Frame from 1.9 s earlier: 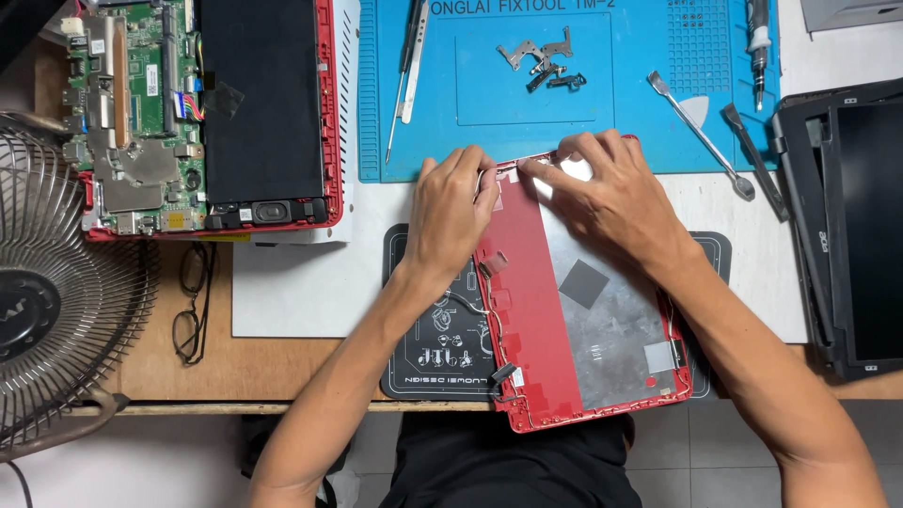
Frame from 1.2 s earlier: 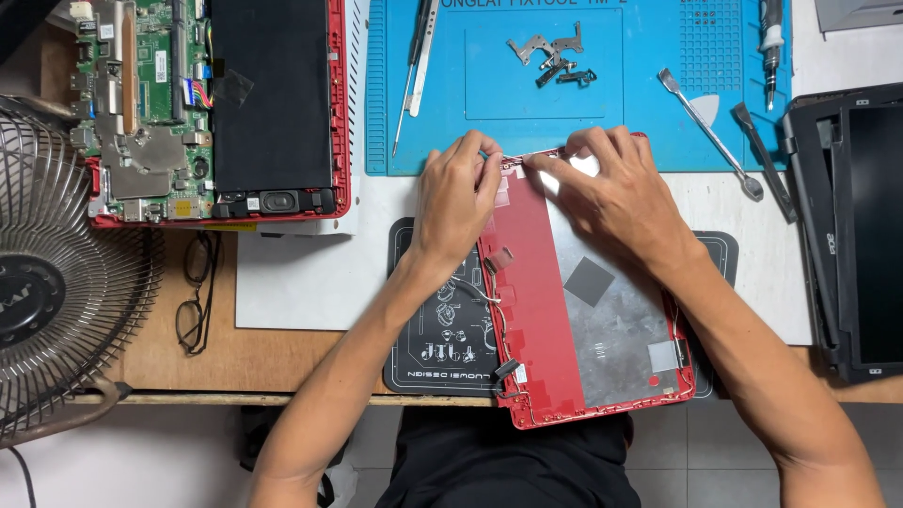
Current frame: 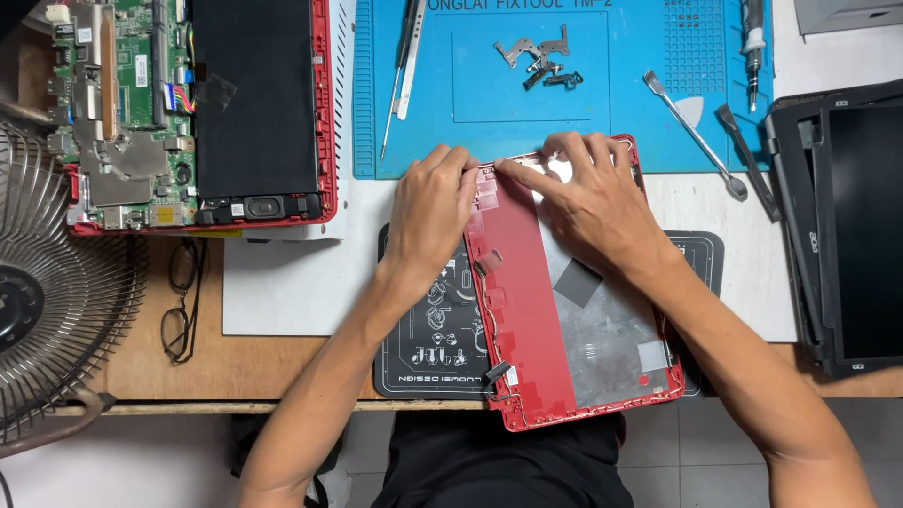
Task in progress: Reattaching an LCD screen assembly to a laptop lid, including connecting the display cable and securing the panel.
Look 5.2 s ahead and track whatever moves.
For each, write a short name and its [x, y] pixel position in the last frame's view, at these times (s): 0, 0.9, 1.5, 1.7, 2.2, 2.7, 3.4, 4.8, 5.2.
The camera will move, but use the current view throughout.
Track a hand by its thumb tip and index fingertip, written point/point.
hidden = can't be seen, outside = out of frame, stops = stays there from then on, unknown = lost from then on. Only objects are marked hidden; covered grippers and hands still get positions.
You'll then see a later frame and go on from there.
left hand: [471, 171]/[474, 172] [451, 187]/[453, 178] [471, 172]/[476, 167] [469, 176]/[473, 172] [471, 171]/[475, 172] [472, 176]/[474, 173] [471, 171]/[473, 172] [461, 186]/[468, 179] [463, 172]/[467, 169]

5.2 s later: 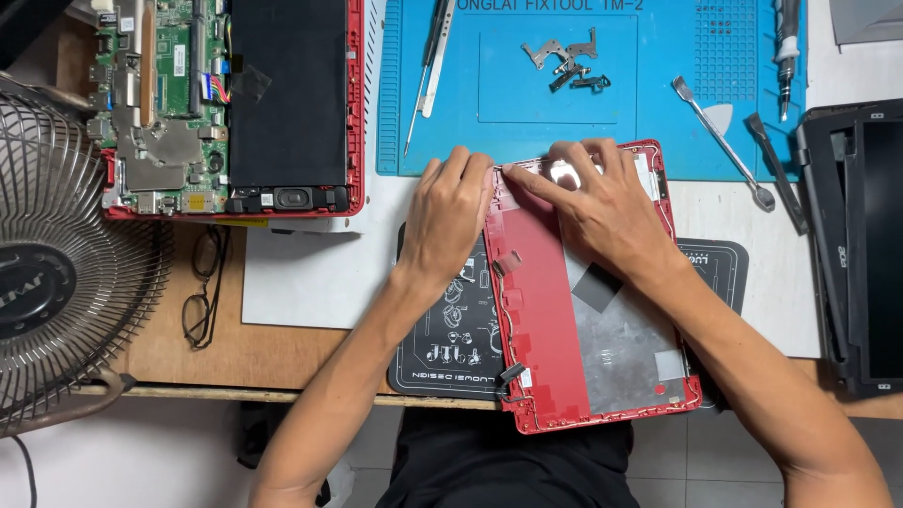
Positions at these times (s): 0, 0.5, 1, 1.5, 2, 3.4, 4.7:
left hand: [486, 171]/[491, 169] [498, 164]/[491, 170] [495, 165]/[486, 170] [493, 173]/[488, 168] [479, 192]/[494, 178] [490, 192]/[495, 187] [489, 198]/[485, 201]

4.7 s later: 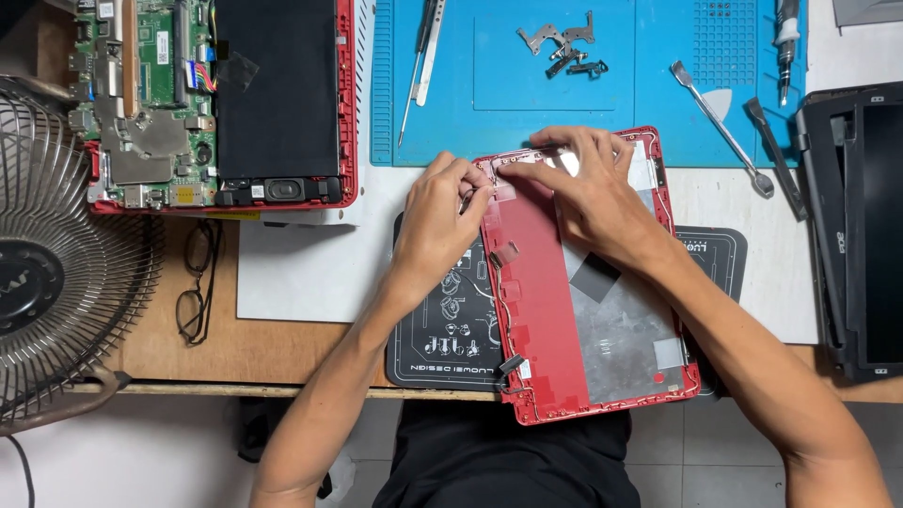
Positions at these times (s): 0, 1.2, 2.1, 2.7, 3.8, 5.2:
right hand: [555, 174]/[506, 172] [526, 200]/[492, 177] [529, 203]/[494, 183] [526, 204]/[495, 177] [528, 188]/[501, 180] [531, 196]/[502, 187]

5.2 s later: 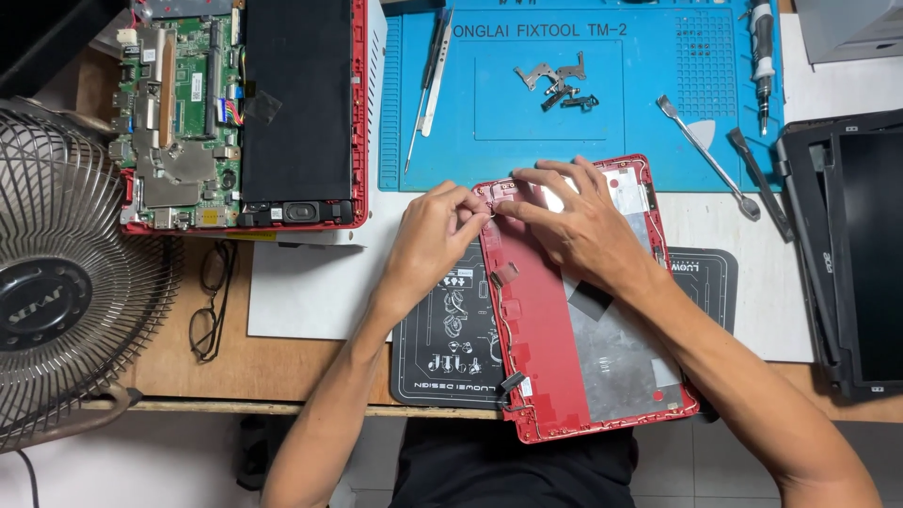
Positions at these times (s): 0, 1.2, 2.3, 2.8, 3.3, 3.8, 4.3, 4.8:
left hand: [483, 220]/[483, 217] [479, 217]/[480, 214] [488, 223]/[487, 221] [490, 222]/[487, 220] [483, 218]/[482, 216] [473, 220]/[473, 214] [463, 227]/[466, 219] [461, 229]/[466, 227]

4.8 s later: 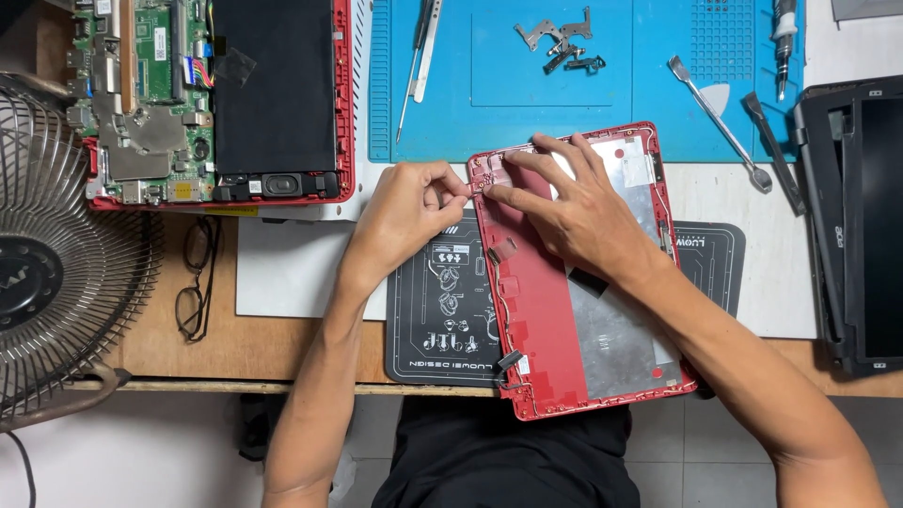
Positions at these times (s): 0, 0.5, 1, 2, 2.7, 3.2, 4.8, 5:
red laptop lid: [584, 271] [584, 270] [588, 276] [588, 281] [620, 253] [638, 230] stops
LCD screen panel: [882, 226] [882, 226] [882, 226] [882, 226] [882, 226] [882, 226] hidden outside
left hand: [457, 203]/[462, 201] [441, 176]/[455, 167] [461, 163]/[469, 154] [461, 174]/[470, 163] [512, 181]/[517, 147] [515, 131]/[528, 112] outside outside
right hand: [529, 204]/[494, 191] [529, 203]/[493, 192] [561, 162]/[538, 132] [649, 215]/[666, 187] [691, 166]/[711, 146] [855, 85]/outside unknown

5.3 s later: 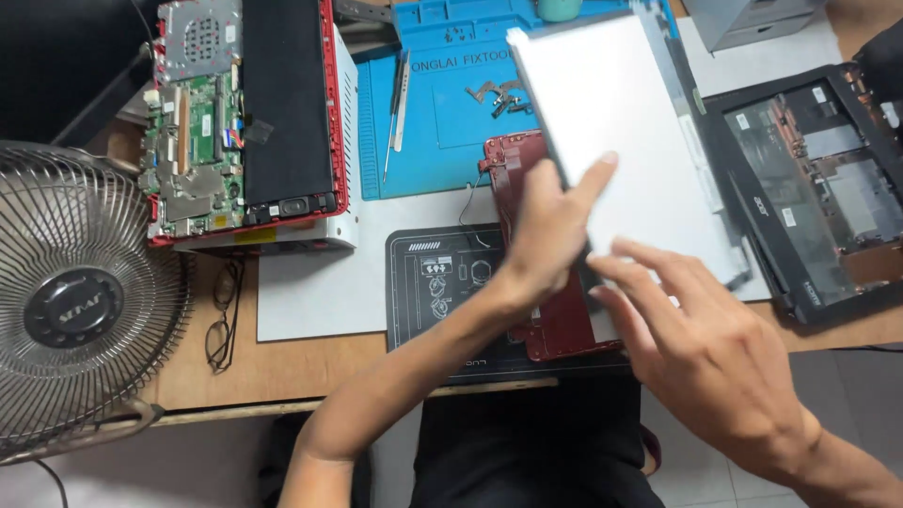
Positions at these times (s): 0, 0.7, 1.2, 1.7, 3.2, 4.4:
LCD screen panel: [632, 162] [421, 244] [425, 250] [425, 254] [428, 261] [429, 263]
left hand: [612, 156]/[609, 186] [423, 215]/[411, 247] [418, 218]/[414, 247] [415, 226]/[412, 257] [421, 234]/[419, 264] [419, 238]/[413, 266]
right hand: [607, 290]/[597, 262] [521, 205]/[509, 191] [513, 224]/[506, 210] stops

